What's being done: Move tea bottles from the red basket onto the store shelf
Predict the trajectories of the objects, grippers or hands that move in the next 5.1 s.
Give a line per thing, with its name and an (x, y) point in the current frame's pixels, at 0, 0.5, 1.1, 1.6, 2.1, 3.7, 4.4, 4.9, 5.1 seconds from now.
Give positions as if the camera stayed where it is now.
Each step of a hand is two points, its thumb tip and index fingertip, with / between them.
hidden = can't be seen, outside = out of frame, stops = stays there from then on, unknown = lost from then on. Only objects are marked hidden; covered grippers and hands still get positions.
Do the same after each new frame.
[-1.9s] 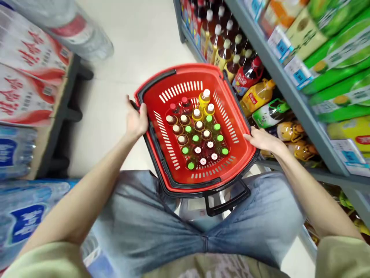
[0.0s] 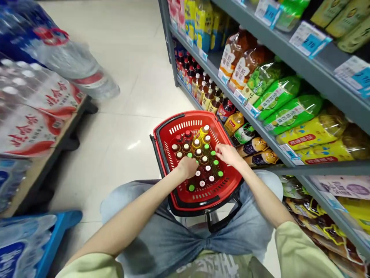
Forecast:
green plum tea bottle: hidden hidden hidden (216, 149) (223, 158) (224, 162) (225, 164) stops
left hand: (196, 170)/(195, 169) (197, 165)/(199, 162) (193, 168)/(199, 157) (205, 161)/(207, 140) (217, 175)/(216, 164) (229, 178)/(224, 162) (229, 168)/(229, 164) (225, 181)/(229, 170) (225, 180)/(229, 169)
right hand: (217, 154)/(217, 152) (217, 174)/(213, 173) (212, 177)/(215, 171) (230, 150)/(232, 147) (241, 137)/(233, 140) (229, 143)/(223, 141) (227, 142)/(223, 146) stops

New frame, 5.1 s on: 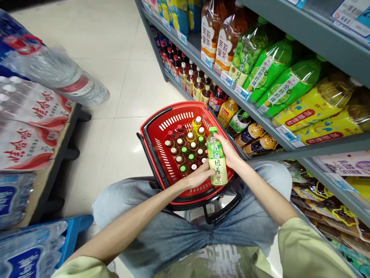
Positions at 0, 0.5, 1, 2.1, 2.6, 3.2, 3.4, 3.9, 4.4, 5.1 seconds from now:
left hand: (216, 173)/(222, 160) (219, 173)/(223, 159) (219, 169)/(214, 160) (217, 166)/(213, 156) (222, 170)/(217, 158) (222, 168)/(219, 162) (220, 170)/(215, 159) (220, 172)/(213, 159) (219, 174)/(217, 162) (214, 156)/(222, 165)

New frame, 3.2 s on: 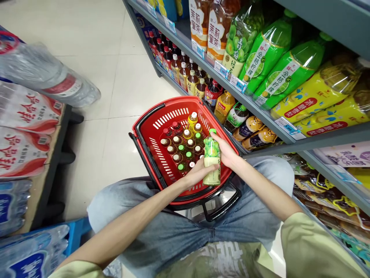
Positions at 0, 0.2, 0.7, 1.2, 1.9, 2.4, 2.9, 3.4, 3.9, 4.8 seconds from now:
green plum tea bottle: (212, 158) (211, 157) (210, 156) (210, 158) (212, 160) (213, 157) (214, 159) (214, 160) (214, 160) (217, 152)
left hand: (220, 166)/(216, 160) (218, 168)/(212, 157) (217, 171)/(211, 157) (216, 172)/(214, 159) (210, 154)/(219, 162) (220, 167)/(214, 157) (215, 172)/(217, 155) (215, 168)/(218, 157) (212, 163)/(217, 156) (220, 173)/(215, 151)
right hand: (210, 131)/(209, 139) (210, 131)/(210, 137) (210, 133)/(211, 137) (212, 131)/(211, 135) (214, 131)/(214, 136) (215, 133)/(217, 136) (214, 132)/(216, 133) (213, 135)/(214, 136) (212, 135)/(214, 136) (219, 129)/(222, 131)

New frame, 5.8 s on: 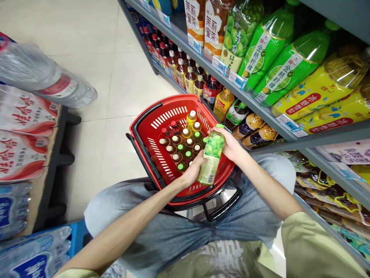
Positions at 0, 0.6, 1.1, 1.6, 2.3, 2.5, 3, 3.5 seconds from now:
green plum tea bottle: (212, 155) (210, 163) (205, 167) (198, 164) (285, 92) hidden hidden outside
left hand: (207, 158)/(213, 150) (204, 148)/(220, 160) (201, 150)/(219, 170) unknown
right hand: (213, 128)/(214, 130) (209, 132)/(209, 136) (207, 139)/(205, 137) (201, 152)/(200, 138) (286, 99)/outside unknown

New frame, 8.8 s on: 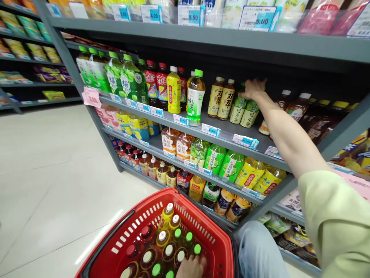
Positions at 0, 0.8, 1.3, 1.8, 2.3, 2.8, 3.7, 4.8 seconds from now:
jasmine honey tea bottle with white and orange label: hidden outside outside outside (199, 274) (204, 258) (218, 275) (212, 272)
left hand: outside/(204, 263) outside outside outside outside/(187, 266) outside outside/(213, 271) outside/(215, 269)

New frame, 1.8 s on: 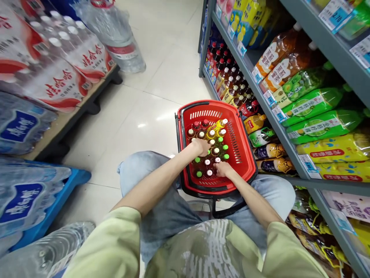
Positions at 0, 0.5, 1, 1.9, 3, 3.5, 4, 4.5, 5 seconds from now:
jasmine honey tea bottle with white and orange label: (219, 172) (231, 156) (244, 150) (248, 163) (241, 161) (240, 162) (243, 162) (233, 160) (232, 164)
left hand: (207, 154)/(208, 148) (213, 167)/(221, 150) (241, 170)/(234, 163) (244, 167)/(238, 162) (242, 176)/(237, 164) (240, 177)/(236, 168) (237, 165)/(241, 177) (226, 157)/(233, 169) (233, 166)/(234, 182)
right hand: (218, 174)/(216, 169) (241, 155)/(244, 153) (260, 136)/(260, 128) (268, 139)/(261, 137) (251, 142)/(248, 141) (250, 142)/(247, 142) (260, 143)/(251, 138) (241, 141)/(238, 140) (245, 144)/(238, 141)

